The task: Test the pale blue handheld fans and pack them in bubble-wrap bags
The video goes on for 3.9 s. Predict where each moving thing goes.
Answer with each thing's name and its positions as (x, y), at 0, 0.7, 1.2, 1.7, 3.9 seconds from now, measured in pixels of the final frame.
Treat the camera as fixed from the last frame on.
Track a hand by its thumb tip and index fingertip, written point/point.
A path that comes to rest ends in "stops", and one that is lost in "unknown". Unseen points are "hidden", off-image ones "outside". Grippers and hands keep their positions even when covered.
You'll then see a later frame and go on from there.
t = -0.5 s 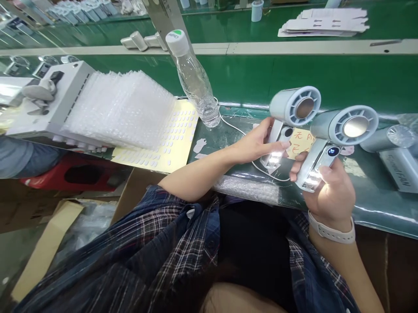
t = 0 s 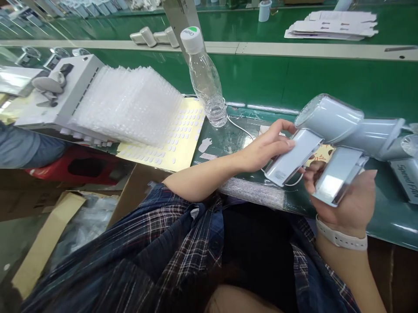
pale blue handheld fan: (356, 156) (356, 172) (355, 170) (339, 164) (362, 155)
pale blue handheld fan: (310, 137) (306, 148) (309, 140) (300, 153) (315, 174)
left hand: (301, 138)/(292, 136) (312, 183)/(318, 161) (311, 150)/(314, 144) (306, 149)/(308, 158) (296, 214)/(313, 174)
right hand: (359, 166)/(323, 161) (371, 174)/(330, 158) (377, 174)/(338, 166) (335, 167)/(341, 159) (300, 181)/(306, 166)

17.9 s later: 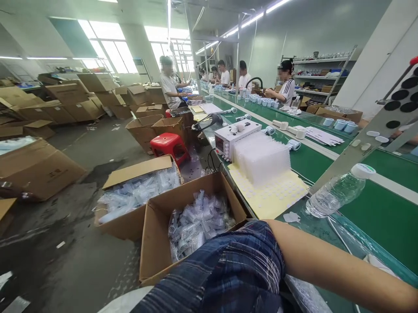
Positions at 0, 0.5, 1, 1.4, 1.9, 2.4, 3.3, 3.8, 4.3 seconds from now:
clear bubble-wrap bag: hidden hidden hidden hidden hidden hidden (321, 182) (368, 276) (368, 278)

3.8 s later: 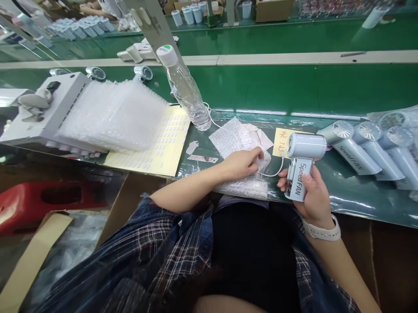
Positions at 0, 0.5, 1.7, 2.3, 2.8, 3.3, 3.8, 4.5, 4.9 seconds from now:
pale blue handheld fan: (303, 162) (342, 195) (335, 176) (324, 167) (302, 159) (317, 169) (307, 160) (296, 160) (290, 163)
left hand: (256, 165)/(261, 160) (263, 164)/(259, 164) (262, 166)/(269, 160) (262, 166)/(269, 161) (262, 166)/(269, 161) (265, 169)/(270, 163) (177, 137)/(181, 131) (164, 153)/(162, 158) (161, 148)/(161, 150)
right hand: (300, 170)/(293, 167) (324, 202)/(311, 183) (314, 189)/(297, 173) (299, 184)/(294, 166) (284, 181)/(295, 176) (299, 187)/(293, 161) (297, 180)/(287, 162) (285, 175)/(277, 163) (276, 177)/(274, 166)

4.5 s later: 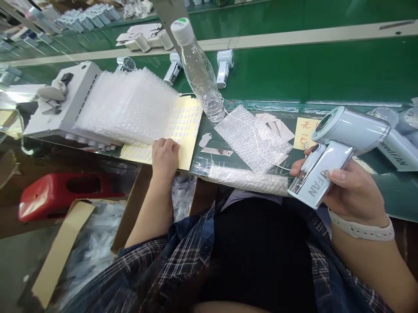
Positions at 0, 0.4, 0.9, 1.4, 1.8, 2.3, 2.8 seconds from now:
pale blue handheld fan: (334, 152) (325, 156) (301, 160) (313, 160) (311, 163) (288, 163) (261, 166)
clear bubble-wrap bag: (252, 139) (252, 139) (252, 139) (233, 146) (233, 144) (238, 142) (225, 138)
left hand: (176, 145)/(175, 151) (174, 140)/(174, 142) (282, 172)/(271, 170) (265, 172)/(260, 159) (257, 163)/(257, 163) (263, 155)/(266, 150) (241, 152)/(254, 142)
right hand: (322, 170)/(305, 156) (310, 172)/(300, 159) (283, 177)/(288, 170) (304, 175)/(291, 158) (304, 182)/(300, 165) (283, 177)/(289, 165) (270, 177)/(267, 159)

